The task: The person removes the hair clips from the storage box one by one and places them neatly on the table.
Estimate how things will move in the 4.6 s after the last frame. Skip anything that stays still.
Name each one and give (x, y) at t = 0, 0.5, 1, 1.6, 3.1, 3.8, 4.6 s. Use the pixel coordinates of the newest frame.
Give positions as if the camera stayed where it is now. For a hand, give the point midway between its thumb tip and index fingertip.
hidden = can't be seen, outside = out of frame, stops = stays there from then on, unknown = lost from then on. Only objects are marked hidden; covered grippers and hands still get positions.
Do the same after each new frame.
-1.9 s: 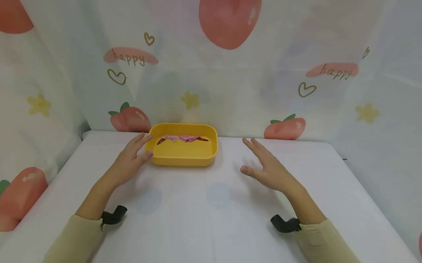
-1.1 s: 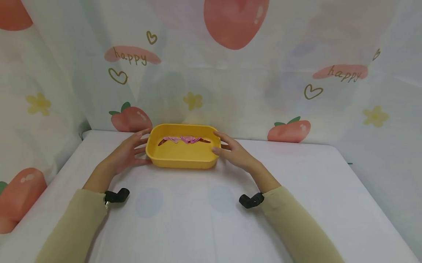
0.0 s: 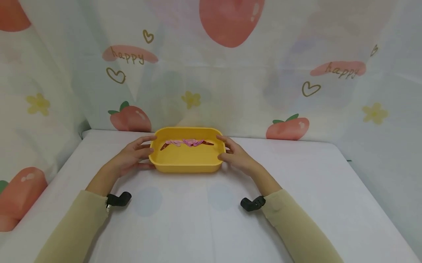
yellow storage box: (188, 150) (191, 156) (195, 160) (200, 167) (219, 187) stops
left hand: (164, 144) (166, 149) (169, 154) (173, 160) (190, 178) stops
right hand: (225, 146) (229, 151) (233, 156) (239, 162) (258, 183) (237, 173) (237, 174)

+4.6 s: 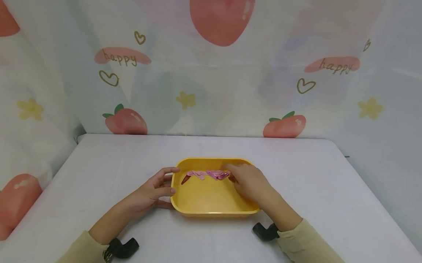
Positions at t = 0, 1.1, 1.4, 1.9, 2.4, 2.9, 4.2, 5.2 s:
red hair clip: hidden (249, 158) (256, 153) (258, 151) (264, 159) (263, 174) stops
right hand: (234, 174) (255, 159) (260, 150) (265, 150) (268, 155) (267, 168) (260, 158) (227, 172)

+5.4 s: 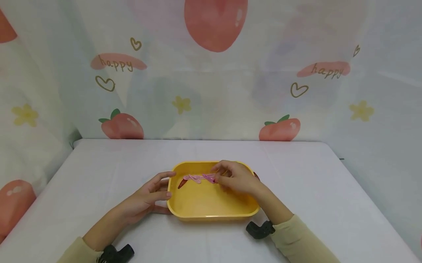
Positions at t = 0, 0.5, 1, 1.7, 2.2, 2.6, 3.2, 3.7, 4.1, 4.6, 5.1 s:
pink hair clip: hidden (213, 182) (215, 184) (215, 180) (218, 174) (237, 163) (255, 157) (260, 163) (263, 170) (263, 175) (262, 177)
right hand: (221, 176) (223, 186) (224, 185) (222, 181) (223, 173) (240, 162) (259, 155) (263, 160) (265, 166) (265, 172) (265, 163)

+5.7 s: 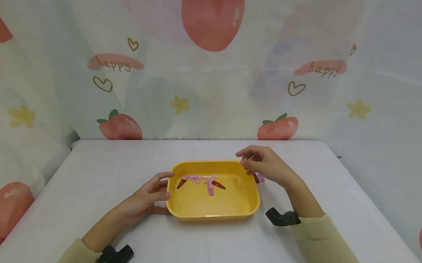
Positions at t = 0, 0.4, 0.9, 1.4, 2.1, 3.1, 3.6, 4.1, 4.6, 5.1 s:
red hair clip: (219, 185) (219, 185) (219, 185) (217, 183) (216, 182) (218, 175) (219, 171) (236, 164) (250, 159) (255, 158)
right hand: (246, 160) (232, 169) (222, 177) (221, 182) (220, 182) (224, 173) (223, 168) (242, 162) (252, 154) (259, 153)

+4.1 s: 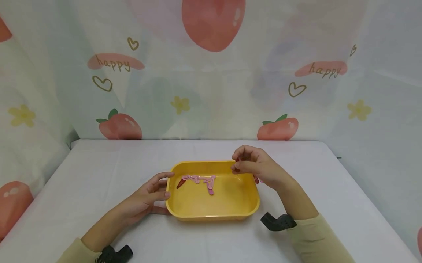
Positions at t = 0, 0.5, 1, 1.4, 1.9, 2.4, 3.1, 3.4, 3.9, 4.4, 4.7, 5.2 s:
red hair clip: (236, 164) (250, 159) (255, 159) (261, 158) (265, 165) (265, 174) stops
right hand: (242, 162) (252, 155) (259, 153) (265, 153) (268, 161) (268, 168) (267, 163) (259, 158) (243, 158) (223, 170) (219, 178) (219, 187)

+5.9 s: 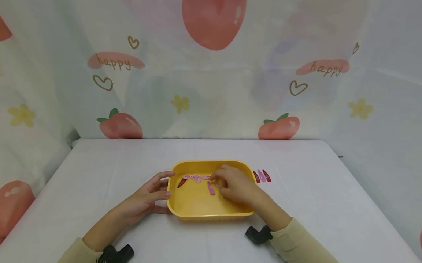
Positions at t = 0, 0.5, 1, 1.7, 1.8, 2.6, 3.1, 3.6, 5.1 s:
pink hair clip: (214, 181) (214, 180) (217, 178) (228, 166) (231, 164) (249, 153) (258, 152) (264, 156) (272, 168)
right hand: (223, 184) (221, 181) (221, 178) (232, 165) (234, 163) (253, 152) (261, 150) (266, 155) (274, 169)

